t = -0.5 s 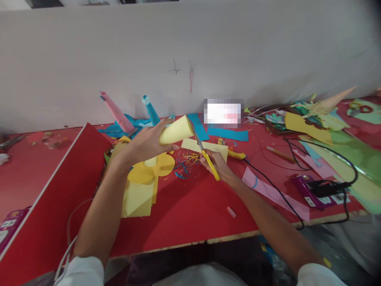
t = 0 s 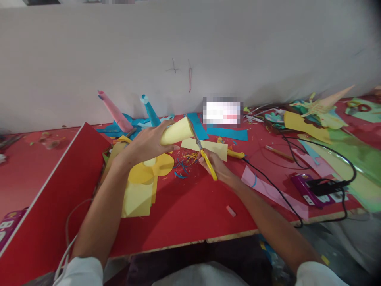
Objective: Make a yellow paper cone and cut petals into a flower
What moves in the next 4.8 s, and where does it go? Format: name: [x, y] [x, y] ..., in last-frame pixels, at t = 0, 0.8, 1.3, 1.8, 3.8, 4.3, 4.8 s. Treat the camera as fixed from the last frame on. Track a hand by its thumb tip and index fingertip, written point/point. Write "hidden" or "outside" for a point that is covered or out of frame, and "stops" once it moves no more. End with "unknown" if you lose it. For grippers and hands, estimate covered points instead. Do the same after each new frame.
pale yellow paper cone: [173, 133] [173, 131] [170, 127] [171, 127] [167, 123] [171, 122] [173, 125]
left hand: [177, 146]/[175, 122] [180, 141]/[174, 122] [175, 136]/[172, 115] [176, 132]/[170, 118] [168, 131]/[164, 115] [171, 130]/[169, 111] [170, 132]/[172, 114]

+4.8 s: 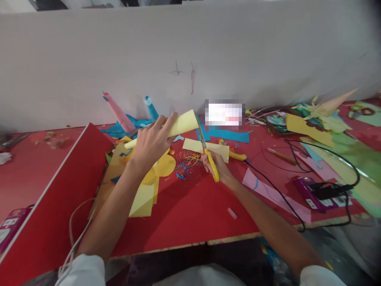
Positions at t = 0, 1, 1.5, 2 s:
pale yellow paper cone: [177, 126] [191, 149] [189, 165] [189, 165]
yellow-handled scissors: [206, 150] [219, 146] [210, 149] hidden
pale yellow paper strip: [207, 148] [207, 148] [207, 150] [168, 134]
left hand: [173, 133]/[176, 115] [194, 159]/[194, 146] [191, 140]/[190, 137] [157, 125]/[158, 122]
right hand: [201, 153]/[204, 162] [206, 146]/[209, 155] [200, 157]/[205, 157] unknown

